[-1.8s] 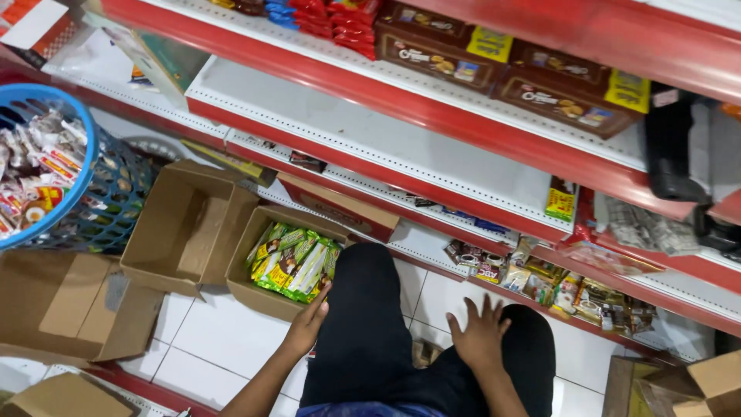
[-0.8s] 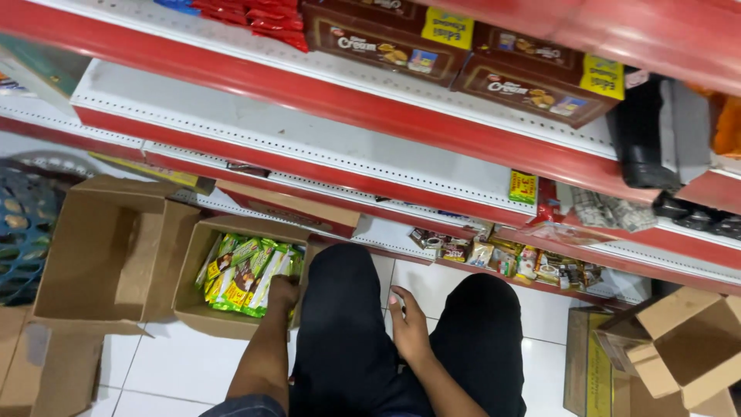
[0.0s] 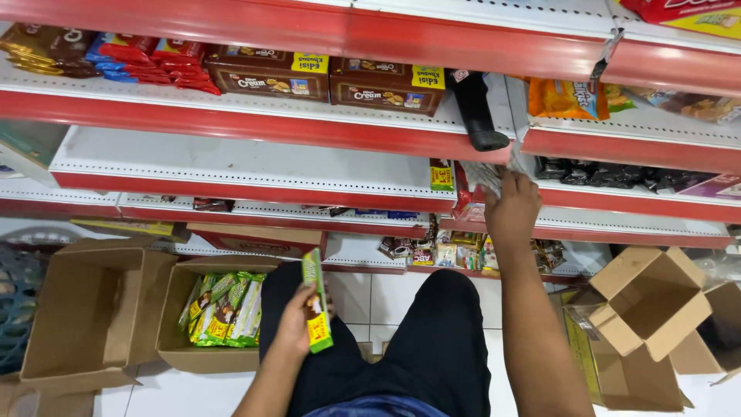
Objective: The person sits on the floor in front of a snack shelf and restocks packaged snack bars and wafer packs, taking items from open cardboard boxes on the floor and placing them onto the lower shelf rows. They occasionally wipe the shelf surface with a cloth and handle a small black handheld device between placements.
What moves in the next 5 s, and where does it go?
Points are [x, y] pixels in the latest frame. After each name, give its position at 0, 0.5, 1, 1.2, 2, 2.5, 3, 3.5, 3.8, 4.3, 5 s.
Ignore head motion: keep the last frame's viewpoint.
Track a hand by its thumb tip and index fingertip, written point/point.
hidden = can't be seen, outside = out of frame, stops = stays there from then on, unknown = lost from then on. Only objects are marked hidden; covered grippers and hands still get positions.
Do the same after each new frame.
grey checked cloth: [484, 180] [411, 269] [382, 363] [436, 298] [485, 186] [509, 165] stops
black barcode scanner: [475, 111] [475, 111] [475, 111] [475, 111] [475, 111] [475, 111] [458, 92] [464, 265] [418, 338] [497, 216] [454, 83]
green and yellow snack pack: [316, 301] [385, 324] [367, 293] [361, 290] [351, 291] [354, 293] [356, 291] [360, 282] [368, 278] [372, 244] [380, 242]
left hand: [312, 286]/[318, 279] [383, 317]/[394, 283] [359, 275]/[365, 264] [355, 275]/[368, 267] [355, 286]/[349, 265] [359, 300]/[357, 273] [361, 300]/[360, 272] [361, 305]/[364, 264] [364, 298]/[375, 261] [380, 266]/[374, 231] [381, 246]/[364, 221]
right hand: [482, 191]/[503, 170] [422, 293]/[425, 262] [409, 366]/[388, 349] [448, 320]/[440, 290] [485, 219]/[497, 195] [467, 186]/[478, 196] [449, 116]/[477, 98] [465, 300]/[460, 277] [439, 363]/[427, 329] [491, 262]/[495, 234] [452, 111]/[474, 73]

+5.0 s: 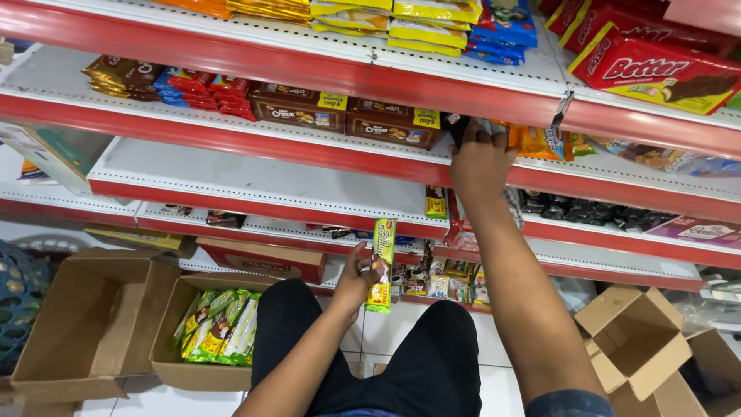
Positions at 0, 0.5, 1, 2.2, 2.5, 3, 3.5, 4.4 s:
green and yellow snack pack: [382, 265] [406, 210] [418, 200] [414, 193] stops
left hand: [383, 269]/[369, 244] [406, 213]/[396, 195] [416, 188]/[405, 177] [411, 213]/[405, 196] [382, 254]/[381, 238] [259, 314]/[255, 311] [270, 338]/[267, 332] [267, 325]/[259, 307]
right hand: [456, 150]/[476, 120] [472, 281]/[478, 273] [438, 320]/[452, 303] [439, 322]/[452, 307] [437, 323]/[448, 308] [329, 300]/[339, 278] [297, 298]/[304, 274] [310, 297]/[316, 272]

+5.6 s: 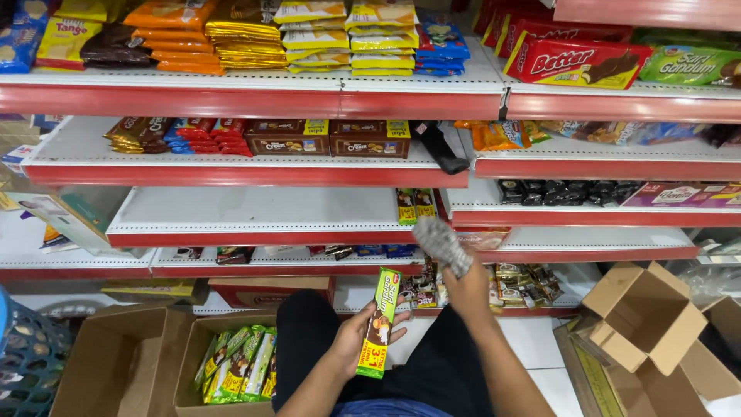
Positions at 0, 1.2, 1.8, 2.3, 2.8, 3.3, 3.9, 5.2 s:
grey checked cloth: [442, 244] [389, 313] [490, 216] [491, 200] stops
black barcode scanner: [441, 147] [441, 147] [441, 147] [441, 147] [453, 152] [419, 337] [423, 319] [456, 153]
green and yellow snack pack: [379, 322] [398, 331] [376, 333] [363, 331] [364, 327] [365, 303] [366, 299] [383, 262]
left hand: [371, 303]/[395, 295] [349, 287]/[404, 286] [374, 318]/[381, 309] [366, 339]/[361, 308] [366, 336]/[365, 305] [357, 295]/[371, 280] [358, 291]/[370, 275] [382, 282]/[376, 256]
right hand: [444, 267]/[453, 244] [407, 336]/[392, 301] [480, 236]/[501, 223] [449, 192]/[460, 202] [450, 179]/[473, 153] [430, 352]/[428, 334] [430, 355]/[422, 323] [458, 225]/[465, 217]

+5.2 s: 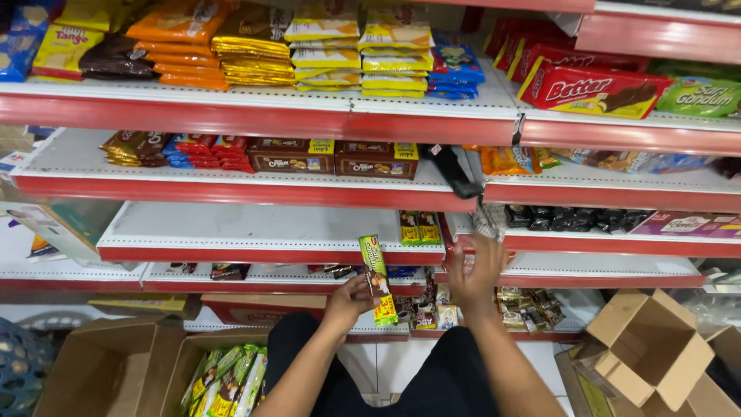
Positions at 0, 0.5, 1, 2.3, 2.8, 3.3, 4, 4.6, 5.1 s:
green and yellow snack pack: [377, 280] [381, 230] [385, 228] [391, 228] stops
left hand: [377, 301]/[370, 273] [378, 225]/[376, 218] [383, 230]/[379, 214] [392, 236]/[382, 214] [392, 239]/[383, 218] [393, 237]/[381, 213] [258, 410]/[250, 410] outside/[264, 416] [267, 390]/[249, 367]
right hand: [457, 246]/[463, 237] [445, 326]/[454, 313] [444, 331]/[450, 317] [435, 298]/[440, 284] [412, 248]/[430, 229] [409, 249]/[430, 226] [276, 358]/[284, 336] [301, 345]/[306, 329] [466, 330]/[471, 323]

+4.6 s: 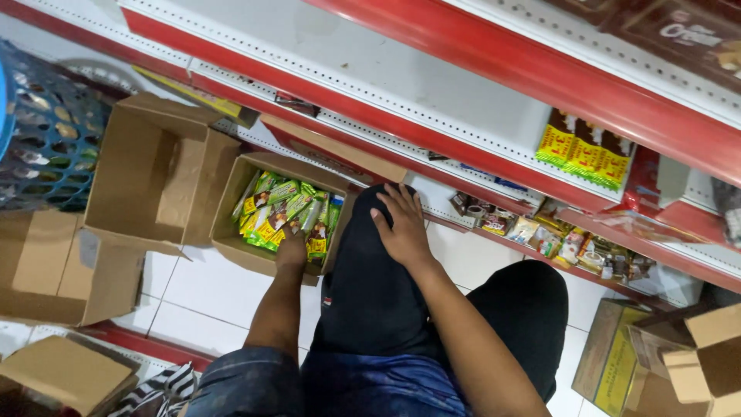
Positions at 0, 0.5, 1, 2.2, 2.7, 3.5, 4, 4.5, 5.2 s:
grey checked cloth: [732, 208] [732, 208] outside [559, 305] [493, 298] [712, 175] outside outside outside
black barcode scanner: outside outside outside outside outside outside outside outside [503, 347]
green and yellow snack pack: hidden [322, 208] [457, 271] [457, 269] [482, 272] [443, 260] [450, 257] [453, 259] [463, 262]
left hand: [301, 241]/[302, 237] [321, 235]/[305, 202] [433, 275]/[458, 272] [472, 251]/[477, 224] [458, 229]/[517, 243] [441, 231]/[461, 238] [447, 235]/[467, 241] [452, 240]/[471, 245] [462, 244]/[479, 243]
right hand: [373, 212]/[380, 194] [562, 270]/[568, 261] [695, 189]/outside [551, 340]/[565, 304] [511, 328]/[504, 300] [709, 184]/outside outside [678, 336]/[735, 302] [499, 364]/[504, 335]

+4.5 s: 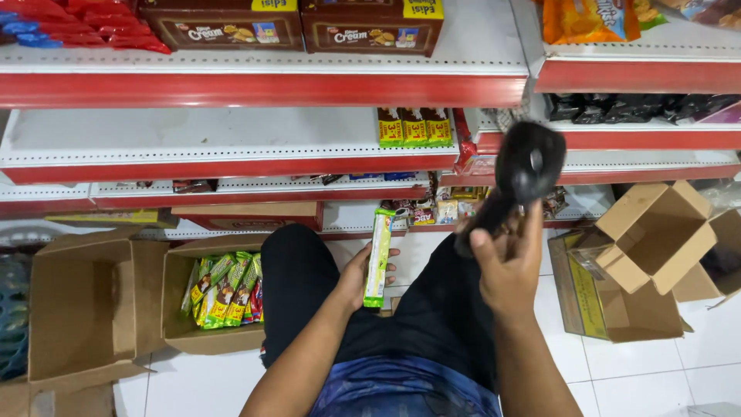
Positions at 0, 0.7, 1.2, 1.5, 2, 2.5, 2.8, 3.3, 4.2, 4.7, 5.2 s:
black barcode scanner: [518, 180] [416, 307] [524, 83] [486, 6] [506, 36] stops
green and yellow snack pack: [379, 258] [382, 257] [379, 255] [396, 238] [393, 196] [426, 144] [433, 129] [434, 127] stops
left hand: [369, 243]/[390, 241] [371, 242]/[391, 236] [379, 245]/[380, 235] [393, 244]/[383, 215] [397, 201]/[388, 177] [419, 167]/[415, 152] [426, 136]/[418, 119] [426, 134]/[426, 107] [422, 129]/[428, 105] [391, 114]/[383, 92] [459, 160]/[456, 156]
right hand: [480, 230]/[512, 190] [431, 326]/[427, 300] [497, 140]/[537, 77] [474, 47]/[505, 3] [427, 181]/[437, 160] [433, 156]/[433, 148] [443, 148]/[443, 141] [429, 161]/[441, 140] [439, 143]/[443, 126] [443, 132]/[450, 120] [459, 166]/[466, 145]

